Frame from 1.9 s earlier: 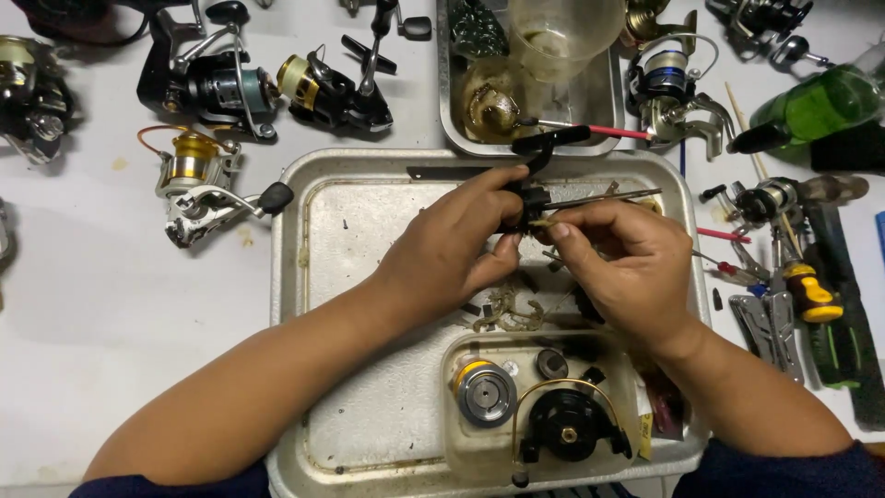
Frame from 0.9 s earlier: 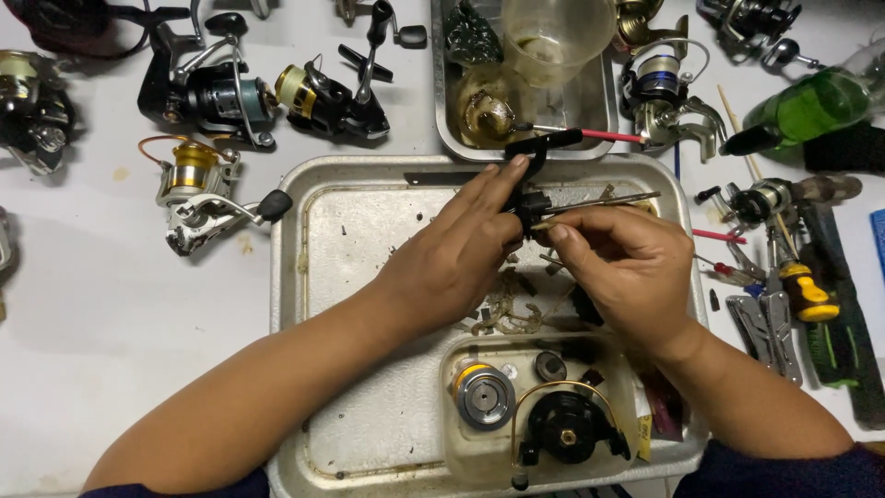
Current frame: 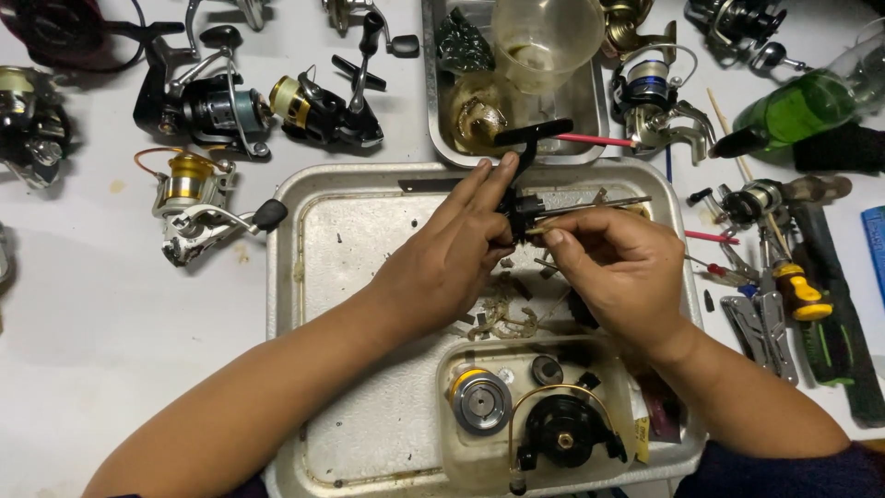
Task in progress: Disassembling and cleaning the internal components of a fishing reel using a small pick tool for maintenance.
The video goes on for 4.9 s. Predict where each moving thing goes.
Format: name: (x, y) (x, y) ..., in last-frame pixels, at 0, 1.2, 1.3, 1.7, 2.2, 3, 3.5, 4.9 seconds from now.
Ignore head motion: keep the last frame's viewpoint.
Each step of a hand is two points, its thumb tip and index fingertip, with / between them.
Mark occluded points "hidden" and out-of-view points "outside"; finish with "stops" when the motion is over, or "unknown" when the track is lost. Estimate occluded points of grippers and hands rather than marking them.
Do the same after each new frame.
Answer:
small wooden pick: (538, 231) (537, 231) (537, 230) (537, 232) (537, 234) (542, 246) stops
left hand: (490, 242)/(497, 242) (508, 247)/(497, 241) (507, 246)/(498, 238) (506, 253)/(503, 244) (497, 249)/(497, 248) (498, 251)/(492, 255) (504, 266)/(483, 261) (500, 241)/(477, 134)
right hand: (549, 238)/(549, 228) (550, 234)/(546, 226) (551, 234)/(548, 225) (548, 237)/(547, 228) (548, 237)/(546, 228) (555, 257)/(558, 245) (552, 256)/(550, 249) (556, 255)/(558, 250)

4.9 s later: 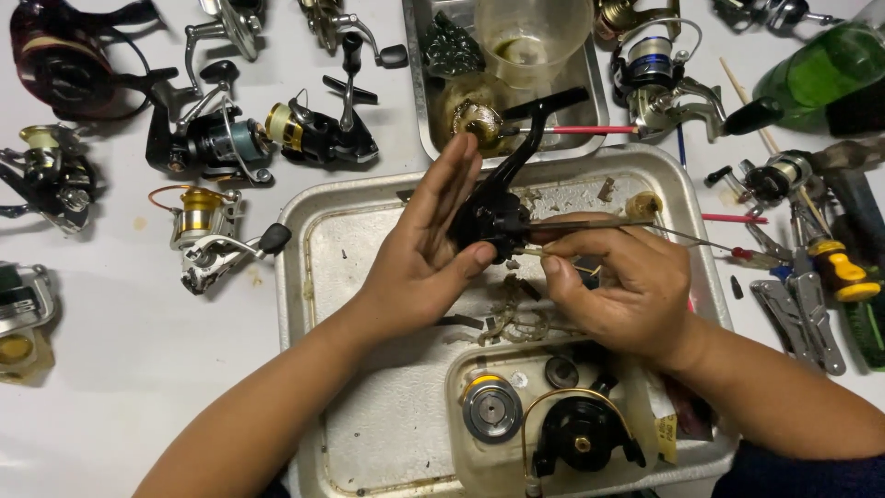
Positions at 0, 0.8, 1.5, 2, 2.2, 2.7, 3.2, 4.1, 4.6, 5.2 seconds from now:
black fishing reel body with metal shaft: (495, 220) (494, 224) (487, 246) (490, 249) (491, 251) (494, 251) (495, 248) (486, 238) (485, 236) (453, 191)
small wooden pick: (539, 253) (546, 247) (537, 258) (536, 257) (534, 259) (529, 264) (525, 258) (513, 256) (514, 252) hidden
left hand: (492, 250)/(458, 143) (500, 260)/(506, 190) (492, 273)/(511, 211) (488, 268)/(508, 219) (490, 270)/(513, 218) (495, 271)/(511, 224) (498, 270)/(505, 219) (497, 268)/(499, 203) (501, 271)/(494, 208) (467, 222)/(438, 176)
right hand: (553, 259)/(556, 252) (560, 246)/(561, 240) (538, 259)/(549, 251) (531, 267)/(541, 261) (529, 266)/(539, 260) (534, 271)/(538, 267) (535, 265)/(538, 255) (523, 256)/(525, 249) (523, 257)/(528, 248) (566, 246)/(560, 236)

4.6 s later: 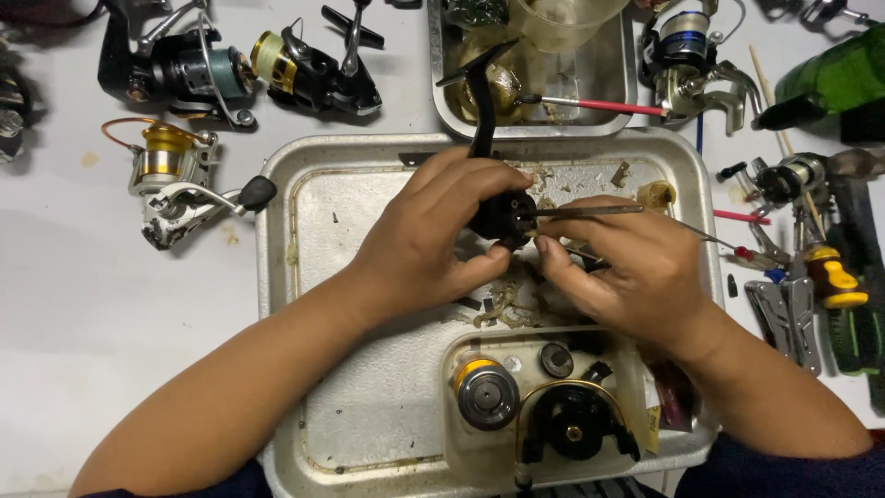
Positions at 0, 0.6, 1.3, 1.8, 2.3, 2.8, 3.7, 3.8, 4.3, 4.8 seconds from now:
black fishing reel body with metal shaft: (503, 213) (478, 159) (465, 158) (490, 187) (509, 224) (514, 241) (526, 238) (526, 233) (523, 215) (518, 220)
left hand: (514, 253)/(521, 184) (488, 196)/(463, 139) (460, 178)/(441, 126) (470, 186)/(481, 145) (495, 198)/(533, 180) (495, 207)/(542, 196) (517, 237)/(548, 195) (523, 247)/(550, 195) (529, 251)/(537, 178) (529, 252)/(539, 156)
right hand: (542, 240)/(548, 230) (583, 231)/(577, 220) (559, 278)/(561, 282) (556, 269)/(550, 255) (551, 244)/(556, 232) (547, 245)/(555, 241) (548, 248)/(554, 239) (552, 247)/(565, 237) (545, 244)/(550, 244) (543, 241)/(545, 248)

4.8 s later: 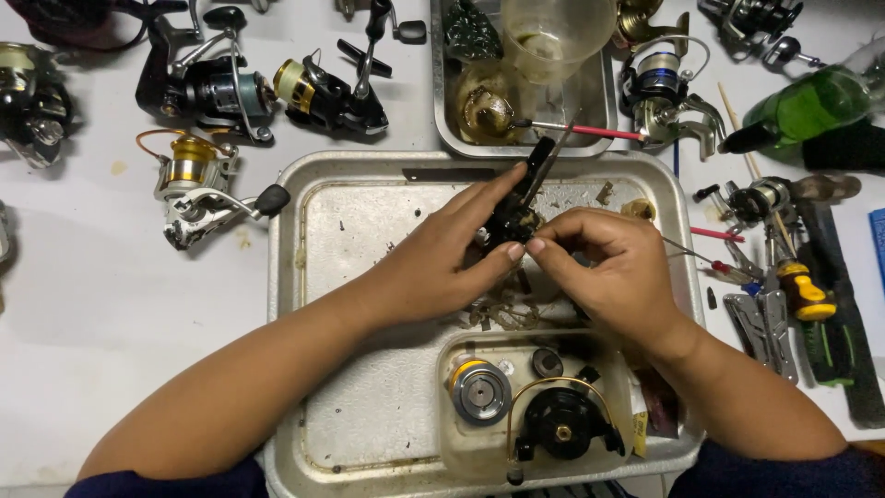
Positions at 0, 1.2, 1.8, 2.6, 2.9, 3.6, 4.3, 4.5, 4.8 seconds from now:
left hand: (520, 249)/(529, 166) (520, 276)/(527, 176) (515, 246)/(512, 202) (525, 259)/(522, 232) (528, 260)/(530, 240) (513, 237)/(507, 206) (508, 244)/(506, 216) stops
right hand: (533, 242)/(535, 248) (523, 253)/(526, 268) (525, 245)/(530, 257) (533, 246)/(535, 258) (535, 247)/(535, 259) (526, 248)/(519, 241) (549, 225)/(552, 203) (542, 235)/(544, 225) (546, 232)/(547, 223)

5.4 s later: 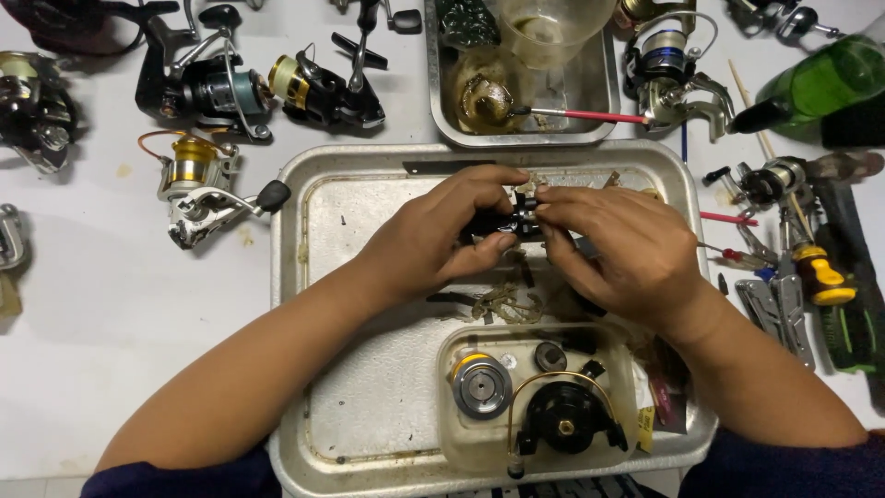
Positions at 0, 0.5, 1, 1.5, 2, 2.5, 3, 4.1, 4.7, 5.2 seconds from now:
left hand: (510, 243)/(506, 209) (509, 249)/(506, 216) (510, 251)/(516, 218) (510, 256)/(514, 224) (511, 252)/(514, 224) (509, 252)/(514, 230) (508, 252)/(512, 227) (504, 231)/(512, 212) stops
right hand: (541, 227)/(544, 216) (541, 231)/(544, 218) (546, 230)/(552, 225) (545, 233)/(548, 227) (547, 233)/(551, 226) (544, 238)/(550, 233) (541, 241)/(551, 236) (542, 214)/(541, 212) stops

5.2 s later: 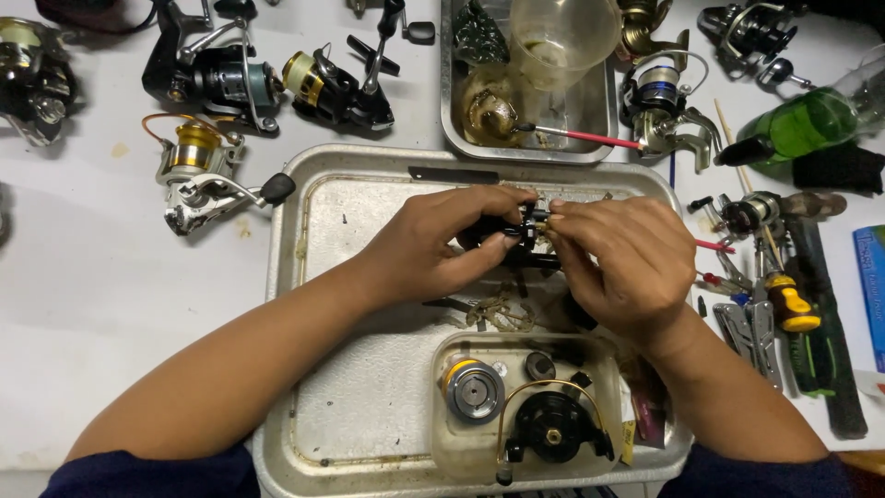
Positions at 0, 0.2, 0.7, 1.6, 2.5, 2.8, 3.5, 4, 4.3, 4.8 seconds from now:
black fishing reel body with metal shaft: (510, 230) (512, 231) (512, 232) (516, 232) (514, 227) (510, 229) (523, 221) (524, 215) (525, 216) (525, 222)
right hand: (549, 219)/(548, 226) (548, 216)/(548, 223) (549, 212)/(547, 222) (550, 213)/(553, 221) (555, 219)/(551, 234) (550, 235)/(551, 226) stops

